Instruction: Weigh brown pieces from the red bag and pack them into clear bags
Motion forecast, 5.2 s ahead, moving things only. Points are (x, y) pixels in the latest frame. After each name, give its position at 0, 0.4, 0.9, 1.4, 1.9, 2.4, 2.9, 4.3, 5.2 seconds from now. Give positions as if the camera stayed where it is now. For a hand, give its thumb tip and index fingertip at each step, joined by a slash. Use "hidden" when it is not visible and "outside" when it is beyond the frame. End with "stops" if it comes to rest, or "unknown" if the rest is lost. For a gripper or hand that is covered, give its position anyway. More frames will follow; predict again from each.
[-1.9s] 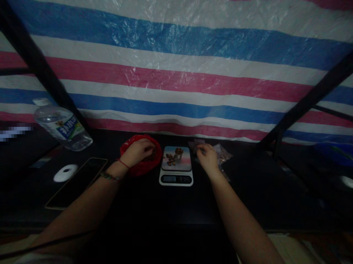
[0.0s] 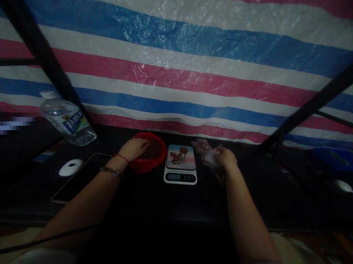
small clear zip bag: (211, 157) (213, 152) (180, 156) (164, 150) (166, 156) (167, 153) (167, 162) (171, 154) (172, 154)
left hand: (148, 146)/(150, 147) (149, 147)/(149, 148) (167, 157)/(170, 152) (156, 147)/(164, 143) (156, 147)/(160, 137) (157, 145)/(160, 137) (169, 174)/(175, 153) (173, 162)/(174, 148) (177, 160)/(175, 146)
right hand: (216, 155)/(216, 151) (224, 142)/(222, 140) (191, 157)/(190, 154) (170, 156)/(166, 155) (168, 161)/(167, 155) (176, 158)/(170, 155) (165, 168)/(164, 160) (183, 157)/(183, 150) (181, 158)/(181, 151)

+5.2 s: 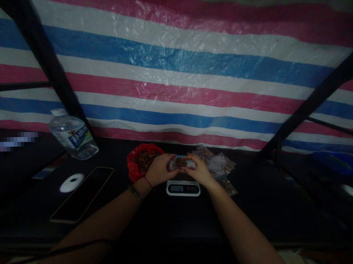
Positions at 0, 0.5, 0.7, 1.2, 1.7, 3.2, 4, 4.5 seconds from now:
portion of brown pieces: (181, 163) (177, 165) (176, 165) (177, 169) (177, 169) (182, 167) (177, 164) (184, 164)
left hand: (179, 170)/(177, 156) (179, 172)/(178, 158) (179, 173)/(179, 158) (175, 166)/(175, 155) (173, 170)/(174, 162) (177, 172)/(178, 166) (180, 166)/(177, 160) (174, 168)/(175, 162)
right hand: (183, 168)/(183, 160) (184, 166)/(182, 156) (184, 165)/(183, 152) (184, 167)/(182, 154) (191, 163)/(187, 155) (188, 170)/(182, 164) (184, 169)/(180, 161) (190, 166)/(186, 157)

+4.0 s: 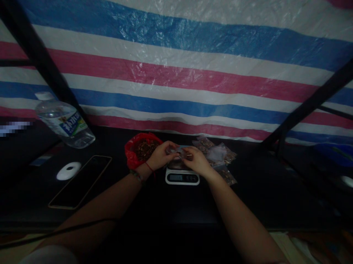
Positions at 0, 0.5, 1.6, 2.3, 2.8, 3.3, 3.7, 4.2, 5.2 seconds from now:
small clear zip bag: (173, 153) (170, 153) (172, 151) (171, 152) (176, 154) (166, 150) (158, 158) (172, 164) (180, 160)
portion of brown pieces: (176, 153) (184, 154) (174, 151) (168, 154) (173, 156) (164, 151) (157, 163) (172, 168) (180, 162)
left hand: (179, 155)/(176, 149) (173, 157)/(174, 152) (177, 152)/(176, 141) (178, 159)/(176, 144) (181, 162)/(179, 147) (172, 150)/(172, 141) (155, 138)/(173, 145) unknown
right hand: (184, 159)/(180, 151) (190, 156)/(185, 147) (182, 158)/(181, 144) (188, 150)/(190, 144) (183, 156)/(181, 147) (185, 158)/(182, 142) (186, 154)/(186, 142) (181, 159)/(180, 160) (186, 153)/(186, 153)

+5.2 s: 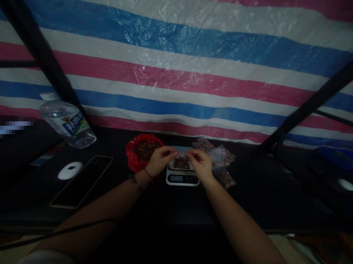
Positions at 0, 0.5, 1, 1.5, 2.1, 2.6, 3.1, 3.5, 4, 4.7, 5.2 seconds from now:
red plastic bag: (144, 150) (144, 150) (144, 150) (144, 150) (144, 150) (144, 150) (145, 155) (140, 153) (132, 155) stops
small clear zip bag: (181, 161) (181, 160) (180, 165) (181, 162) (189, 148) (201, 147) (204, 145) stops
portion of brown pieces: (180, 163) (180, 162) (179, 168) (181, 165) (189, 151) (202, 150) (206, 147) stops
left hand: (178, 154)/(177, 155) (178, 154)/(176, 155) (181, 160)/(180, 161) (177, 154)/(174, 155) (164, 143)/(165, 143) (150, 146)/(147, 147) (144, 137)/(141, 135) (140, 136)/(140, 137) (140, 137)/(144, 138) (139, 140)/(144, 139) (136, 138)/(142, 137)
right hand: (187, 154)/(186, 154) (187, 155)/(186, 157) (182, 160)/(181, 162) (189, 154)/(186, 156) (190, 152)/(194, 143) (206, 144)/(208, 139) (187, 155)/(186, 146) (172, 163)/(170, 152) (164, 148)/(163, 149) (150, 155)/(146, 151) (148, 152)/(147, 146)

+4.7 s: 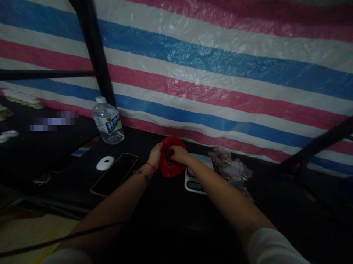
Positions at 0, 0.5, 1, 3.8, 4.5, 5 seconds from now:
right hand: (170, 158)/(167, 154) (169, 156)/(168, 149) (171, 156)/(172, 148) (167, 160)/(162, 155) (162, 157)/(160, 150) (163, 154)/(164, 147)

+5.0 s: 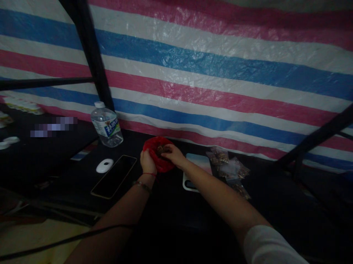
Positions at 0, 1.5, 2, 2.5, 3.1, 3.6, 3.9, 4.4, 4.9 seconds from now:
red plastic bag: hidden (168, 153) (176, 156) stops
portion of brown pieces: (162, 150) (203, 160) stops
pinch of brown pieces: hidden hidden hidden hidden hidden hidden (167, 155) (168, 155) (193, 164)
right hand: (161, 156)/(162, 148) (201, 164)/(202, 157) (217, 149)/(219, 139) (217, 154)/(218, 147) (218, 158)/(219, 152) stops

